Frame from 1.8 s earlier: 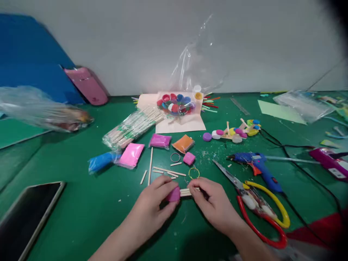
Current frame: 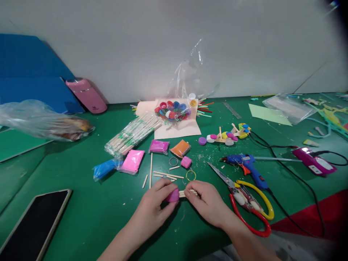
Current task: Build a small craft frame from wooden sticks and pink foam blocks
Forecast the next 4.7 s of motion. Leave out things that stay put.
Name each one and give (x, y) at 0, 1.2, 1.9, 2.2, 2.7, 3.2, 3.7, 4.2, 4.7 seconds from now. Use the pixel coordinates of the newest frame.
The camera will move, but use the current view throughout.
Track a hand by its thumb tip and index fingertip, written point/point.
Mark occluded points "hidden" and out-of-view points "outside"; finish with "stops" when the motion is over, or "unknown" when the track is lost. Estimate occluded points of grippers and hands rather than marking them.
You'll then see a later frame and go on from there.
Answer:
pink foam block with wooden sticks attached: (176, 195) (180, 190) stops
left hand: (175, 198)/(182, 194) (178, 192)/(186, 186) (178, 192)/(186, 188) (178, 193)/(185, 187) stops

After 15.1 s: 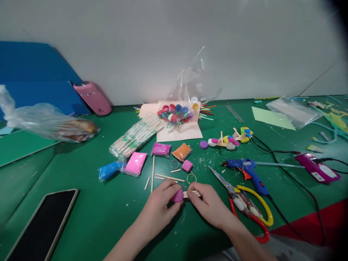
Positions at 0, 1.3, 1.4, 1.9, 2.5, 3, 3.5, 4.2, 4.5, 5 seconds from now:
pink foam block with wooden sticks attached: (181, 195) (172, 196) (172, 196) (172, 196) (170, 196) stops
pink foam block: (188, 166) (187, 167) (188, 167) (196, 179) (197, 195) (201, 194) (203, 197) (220, 221) (219, 220) (200, 200)
blue hot glue gun: (246, 167) (246, 167) (246, 167) (246, 167) (246, 167) (246, 167) (246, 167) (246, 167) (246, 167) (254, 171)
left hand: (180, 199)/(186, 194) (170, 201)/(175, 191) (171, 200)/(175, 191) (173, 203)/(175, 185) (202, 201)/(200, 193) (207, 201)/(200, 187) (211, 208)/(199, 186) (230, 232)/(222, 219) (229, 231)/(222, 218) (208, 207)/(203, 195)
right hand: (189, 191)/(190, 201) (187, 170)/(188, 164) (188, 171)/(188, 164) (198, 186)/(196, 174) (205, 203)/(196, 193) (201, 204)/(200, 186) (205, 207)/(204, 188) (253, 179)/(259, 170) (251, 180)/(253, 173) (261, 184)/(261, 195)

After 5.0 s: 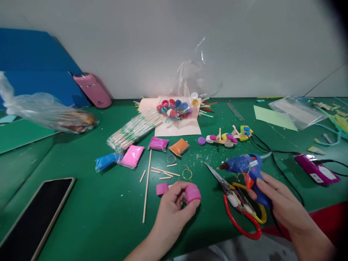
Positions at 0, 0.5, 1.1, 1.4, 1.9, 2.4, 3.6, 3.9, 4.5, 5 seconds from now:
blue hot glue gun: (249, 168) (241, 188) (240, 189) (242, 189) (242, 189) (241, 189) (241, 189) (240, 187) (240, 191) (238, 190)
left hand: (200, 201)/(196, 190) (192, 197)/(190, 184) (193, 199)/(192, 185) (193, 200)/(192, 184) (192, 201)/(193, 186) (193, 200)/(194, 186) (193, 200)/(191, 186) stops
right hand: (255, 181)/(255, 192) (246, 207)/(235, 192) (245, 208)/(234, 194) (247, 211)/(235, 193) (247, 210)/(236, 197) (245, 211)/(234, 194) (246, 210)/(235, 195) (245, 210)/(233, 196) (245, 211)/(237, 205) (243, 210)/(234, 200)

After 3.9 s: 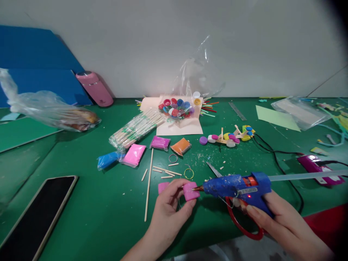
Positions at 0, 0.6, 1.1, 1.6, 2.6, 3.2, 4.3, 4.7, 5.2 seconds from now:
pink foam block with wooden sticks attached: (163, 187) (163, 187) (163, 187) (163, 187) (163, 187) (169, 185) (168, 181) stops
pink foam block: (191, 191) (191, 190) (191, 190) (191, 192) (187, 210) (169, 203) (167, 208) stops
blue hot glue gun: (243, 187) (243, 191) (241, 190) (243, 185) (241, 164) (228, 173) (232, 179) stops
left hand: (196, 200)/(195, 186) (195, 198)/(193, 185) (195, 200)/(193, 185) (196, 200)/(193, 185) (185, 216)/(190, 202) (166, 206)/(173, 197) (162, 211)/(172, 197) stops
right hand: (248, 210)/(236, 196) (248, 211)/(240, 205) (246, 210)/(236, 200) (246, 203)/(238, 195) (242, 175)/(243, 174) (229, 185)/(228, 178) (234, 194)/(229, 187) (233, 193)/(228, 189) (234, 194)/(231, 191)

